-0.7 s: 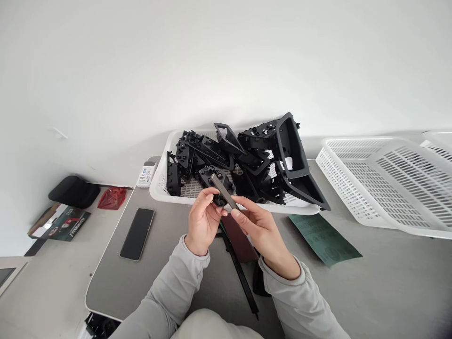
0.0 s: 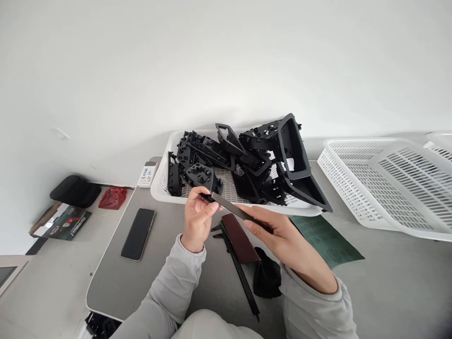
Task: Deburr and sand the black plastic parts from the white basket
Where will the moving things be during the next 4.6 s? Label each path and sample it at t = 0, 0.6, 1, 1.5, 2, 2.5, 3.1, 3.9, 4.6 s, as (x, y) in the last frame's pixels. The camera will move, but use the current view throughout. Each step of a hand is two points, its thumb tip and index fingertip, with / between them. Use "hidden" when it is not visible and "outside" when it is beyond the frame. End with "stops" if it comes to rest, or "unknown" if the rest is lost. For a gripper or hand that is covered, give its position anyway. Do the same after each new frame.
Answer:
black plastic switch panel: (202, 179) (207, 180) (226, 183) (231, 187) (218, 193) (206, 185) (203, 185) (206, 190) (206, 190)
metal file with yellow-black handle: (265, 226) (268, 220) (252, 212) (255, 217) (254, 223) (257, 231) (263, 227) (265, 229) (269, 231)
left hand: (219, 203)/(208, 194) (217, 198)/(202, 200) (230, 214)/(210, 209) (222, 202)/(215, 192) (213, 195)/(204, 185) (197, 191)/(194, 188) (194, 190)/(192, 188) (197, 189)/(195, 188) (197, 188)/(194, 188)
right hand: (243, 220)/(230, 205) (253, 207)/(244, 193) (248, 202)/(240, 185) (249, 207)/(243, 198) (237, 214)/(230, 205) (239, 224)/(226, 209) (245, 220)/(235, 204) (247, 221)/(236, 206) (248, 221)/(238, 205)

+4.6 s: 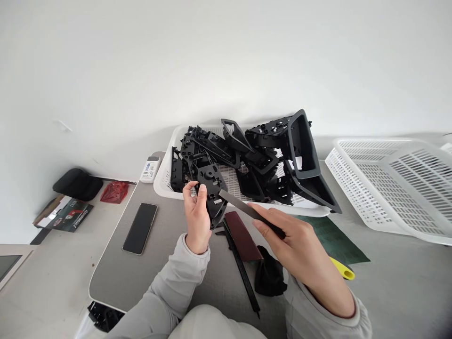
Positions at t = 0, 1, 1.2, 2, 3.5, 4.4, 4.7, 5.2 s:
black plastic switch panel: (211, 186) (212, 183) (214, 183) (225, 190) (225, 191) (210, 185) stops
metal file with yellow-black handle: (277, 231) (274, 228) (270, 230) (267, 221) (266, 219) (279, 226) (280, 225) (281, 217)
left hand: (202, 184)/(198, 185) (208, 189)/(201, 187) (208, 189)/(202, 188) (213, 194)/(207, 188) (220, 194)/(208, 186) (199, 189)/(195, 187) (214, 193)/(194, 187) (215, 192)/(195, 185)
right hand: (255, 219)/(244, 203) (252, 220)/(241, 203) (251, 221)/(237, 205) (254, 209)/(244, 194) (251, 206)/(241, 190) (257, 218)/(247, 201) (258, 215)/(249, 198) (260, 208)/(255, 192)

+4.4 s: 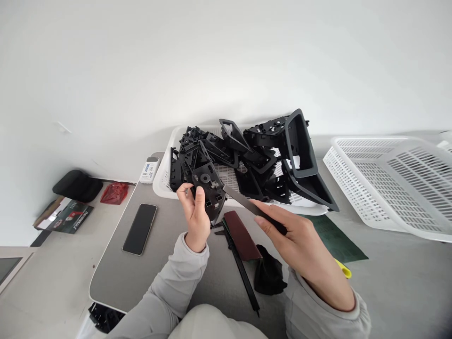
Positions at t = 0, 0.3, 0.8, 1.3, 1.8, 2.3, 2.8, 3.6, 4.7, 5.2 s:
black plastic switch panel: (208, 185) (208, 184) (211, 185) (206, 189) (181, 239) (176, 279) (175, 280) (199, 265) (209, 269) (202, 296)
metal file with yellow-black handle: (277, 225) (277, 223) (278, 216) (304, 231) (302, 259) (280, 256) (291, 281) stops
folded reddish-brown sandpaper: (242, 235) (242, 235) (242, 235) (242, 235) (242, 235) (242, 235) (235, 234) (224, 259) (227, 262) (228, 257)
left hand: (197, 189)/(193, 187) (212, 193)/(192, 187) (213, 192)/(193, 185) (204, 194)/(188, 181) (180, 245)/(167, 227) (178, 293)/(163, 262) (178, 293)/(161, 261) (193, 238)/(188, 255) (208, 238)/(203, 230) (216, 249)/(211, 248)
right hand: (254, 217)/(245, 200) (255, 214)/(247, 198) (258, 207)/(253, 191) (280, 219)/(269, 205) (288, 253)/(281, 243) (263, 239)/(263, 226) (233, 249)/(243, 225) (225, 262)/(224, 250) (224, 249)/(222, 249) (228, 252)/(225, 230)

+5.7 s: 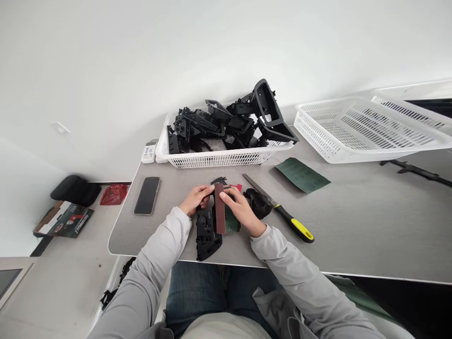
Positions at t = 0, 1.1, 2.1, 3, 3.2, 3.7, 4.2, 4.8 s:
black plastic switch panel: (207, 227) (211, 232) (210, 232) (203, 232) (201, 236) (203, 239) (203, 245) (203, 245)
folded reddish-brown sandpaper: (222, 209) (233, 205) (235, 204) (238, 204) (238, 209) (242, 216) (249, 222) (250, 223)
left hand: (215, 186)/(210, 194) (223, 192)/(217, 200) (224, 193)/(215, 201) (225, 199)/(215, 206) (226, 206)/(219, 210) (228, 224)/(219, 221) (230, 234)/(220, 231) (231, 234)/(220, 231)
right hand: (219, 194)/(219, 196) (224, 192)/(225, 197) (226, 192)/(228, 199) (228, 193)/(232, 199) (225, 198)/(228, 203) (226, 209)/(226, 212) (234, 219)/(232, 221) (236, 219)/(232, 222)

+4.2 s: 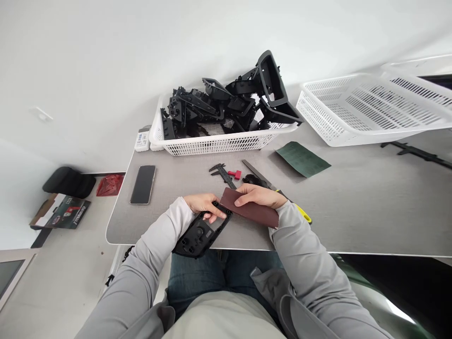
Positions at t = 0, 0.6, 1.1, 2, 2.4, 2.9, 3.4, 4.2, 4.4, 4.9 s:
black plastic switch panel: (202, 232) (202, 233) (202, 227) (223, 211) (226, 212) (227, 212) (229, 214) (228, 213) (227, 211) (213, 210)
folded reddish-brown sandpaper: (249, 207) (249, 209) (247, 192) (236, 187) (236, 185) (235, 185) (235, 184) (235, 185) (238, 183) (236, 190)
left hand: (229, 220)/(218, 218) (230, 221)/(218, 217) (231, 201)/(222, 206) (212, 175)/(214, 177) (211, 178)/(216, 178) (211, 180)/(217, 179) (212, 182)/(218, 181) (212, 179)/(216, 180) (210, 174)/(209, 177) (210, 175)/(210, 179)
right hand: (233, 205)/(231, 208) (235, 206)/(231, 208) (236, 183)/(241, 186) (227, 177)/(223, 179) (229, 176)/(230, 177) (229, 175)/(230, 177) (230, 175)/(232, 176) (230, 176)/(231, 178) (232, 174)/(234, 175) (229, 178)/(225, 176)

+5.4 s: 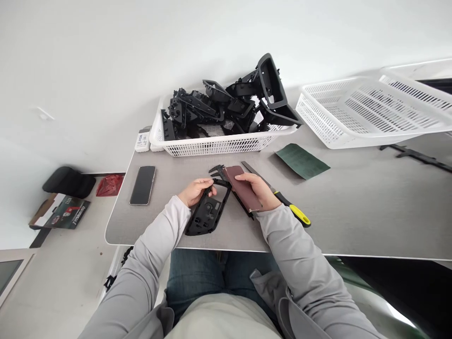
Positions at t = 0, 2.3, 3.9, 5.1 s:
black plastic switch panel: (208, 208) (221, 221) (223, 207) (201, 216)
folded reddish-brown sandpaper: (243, 188) (238, 191) (243, 190) (232, 195)
left hand: (218, 181)/(212, 188) (218, 187)/(217, 190) (213, 176)/(215, 175) (217, 190)/(224, 186)
right hand: (234, 177)/(236, 179) (229, 179)/(227, 181) (235, 174)/(233, 178) (224, 183)/(223, 185)

